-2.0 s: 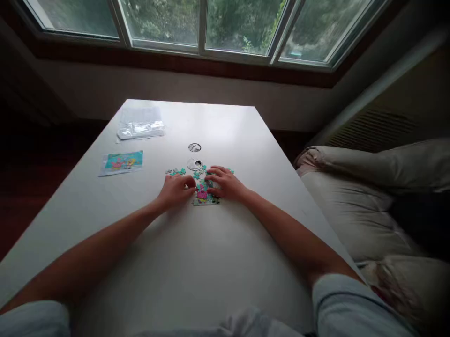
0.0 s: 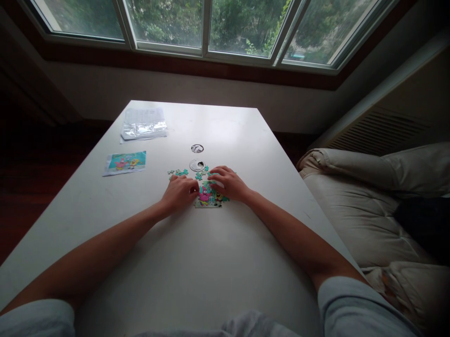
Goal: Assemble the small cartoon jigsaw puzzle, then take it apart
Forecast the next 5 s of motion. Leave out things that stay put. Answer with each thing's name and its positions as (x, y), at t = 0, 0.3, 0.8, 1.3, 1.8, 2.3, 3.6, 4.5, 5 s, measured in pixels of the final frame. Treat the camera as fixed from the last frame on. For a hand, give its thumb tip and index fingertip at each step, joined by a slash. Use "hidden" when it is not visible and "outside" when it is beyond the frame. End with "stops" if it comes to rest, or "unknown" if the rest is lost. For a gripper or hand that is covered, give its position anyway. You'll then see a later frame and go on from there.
teal jigsaw piece: hidden hidden (205, 170) (204, 170) (208, 171) (222, 193) (226, 196) hidden hidden
left hand: (196, 192)/(197, 194) (197, 191)/(197, 194) (204, 209)/(212, 207) (205, 209)/(213, 207) (205, 208)/(213, 205) stops
right hand: (212, 185)/(208, 181) (207, 177)/(204, 175) (204, 174)/(204, 172) (204, 173)/(203, 172) (207, 174)/(207, 173) (222, 193)/(224, 194) (229, 185)/(228, 188) (216, 170)/(216, 169) (217, 174)/(215, 174)

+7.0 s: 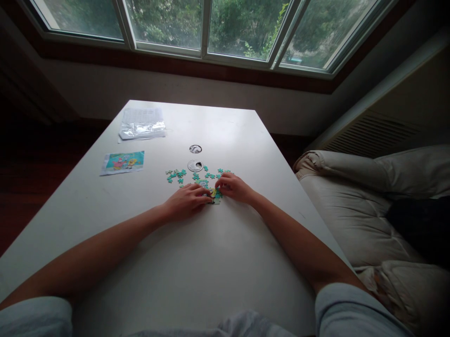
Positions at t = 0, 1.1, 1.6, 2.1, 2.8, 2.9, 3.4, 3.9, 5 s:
partly assembled cartoon jigsaw puzzle: (211, 194) (211, 192) (211, 192) (211, 192) (208, 191) (208, 191) (211, 185) stops
bunch of loose teal puzzle pieces: (176, 175) (176, 175) (181, 175) (189, 180) stops
bunch of loose teal puzzle pieces: (218, 173) hidden hidden (223, 169) (229, 169) stops
left hand: (204, 204)/(213, 202) (198, 189)/(205, 182) (194, 184)/(194, 175) (193, 184)/(197, 174) (191, 181)/(194, 166) (187, 176)/(193, 165) (184, 176)/(194, 174) (172, 173)/(176, 172) (174, 187)/(178, 185)
right hand: (220, 189)/(217, 189) (214, 177)/(207, 174) (215, 175)/(207, 170) (222, 173)/(218, 168) (211, 190)/(206, 174) (209, 196)/(203, 176) (212, 190)/(208, 172) (213, 187)/(210, 175) (214, 185)/(211, 177)

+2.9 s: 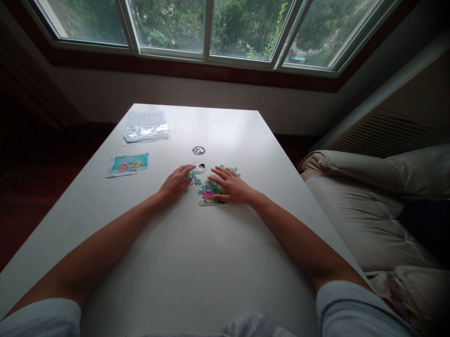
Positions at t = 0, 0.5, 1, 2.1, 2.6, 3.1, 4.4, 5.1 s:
teal jigsaw piece: hidden hidden (177, 183) (180, 185) (178, 186) (184, 187) (198, 184) hidden
left hand: (191, 177)/(197, 167) (188, 178)/(198, 176) (176, 175)/(180, 174) (179, 189)/(183, 187) (179, 190)/(181, 187) (183, 189)/(184, 189) (196, 185)/(198, 185) (200, 175)/(204, 175)
right hand: (214, 197)/(207, 178) (216, 191)/(212, 174) (217, 189)/(214, 177) (218, 186)/(215, 178) (217, 187)/(214, 180) (214, 189)/(210, 182) (211, 195)/(206, 188) (215, 193)/(210, 185)

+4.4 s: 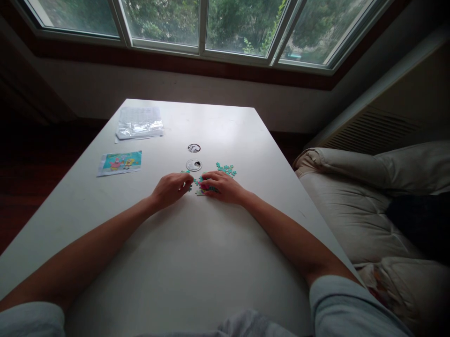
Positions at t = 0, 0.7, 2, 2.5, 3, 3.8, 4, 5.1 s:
left hand: (190, 183)/(192, 184) (194, 173)/(198, 173) (201, 175)/(200, 175) (200, 176)/(200, 176) (201, 176)/(201, 177) (199, 182)/(202, 183) (199, 182)/(203, 181) (181, 169)/(184, 169)
right hand: (205, 194)/(201, 186) (209, 191)/(204, 184) (210, 190)/(207, 182) (210, 190)/(206, 182) (209, 190)/(206, 182) (233, 171)/(231, 170) (233, 170)/(231, 170) (232, 177)/(231, 177)

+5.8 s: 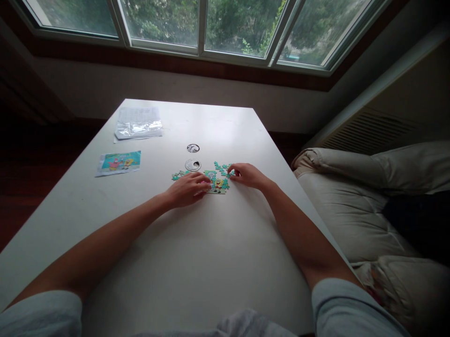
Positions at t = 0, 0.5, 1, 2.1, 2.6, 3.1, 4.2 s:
teal jigsaw piece: hidden hidden (224, 172) (223, 173) (219, 177) (217, 179) hidden
left hand: (206, 192)/(212, 190) (209, 201)/(218, 195) (208, 202)/(217, 198) stops
right hand: (232, 178)/(229, 175) (233, 179)/(231, 176) (225, 174)/(224, 170) (225, 174)/(220, 169) (219, 177)/(219, 176) (217, 179)/(217, 178) (222, 172)/(220, 174)

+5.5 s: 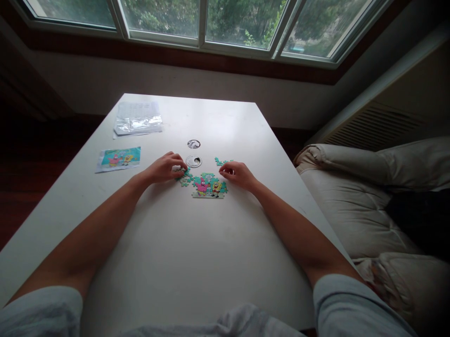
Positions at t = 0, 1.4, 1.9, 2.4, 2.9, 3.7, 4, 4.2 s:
left hand: (185, 174)/(187, 171) (177, 164)/(183, 162) (172, 158)/(178, 157) (172, 166)/(174, 165) (174, 167)/(177, 166) (176, 168)/(178, 170) stops
right hand: (222, 173)/(221, 175) (205, 173)/(204, 174) (202, 169)/(200, 170) (208, 167)/(206, 169) stops

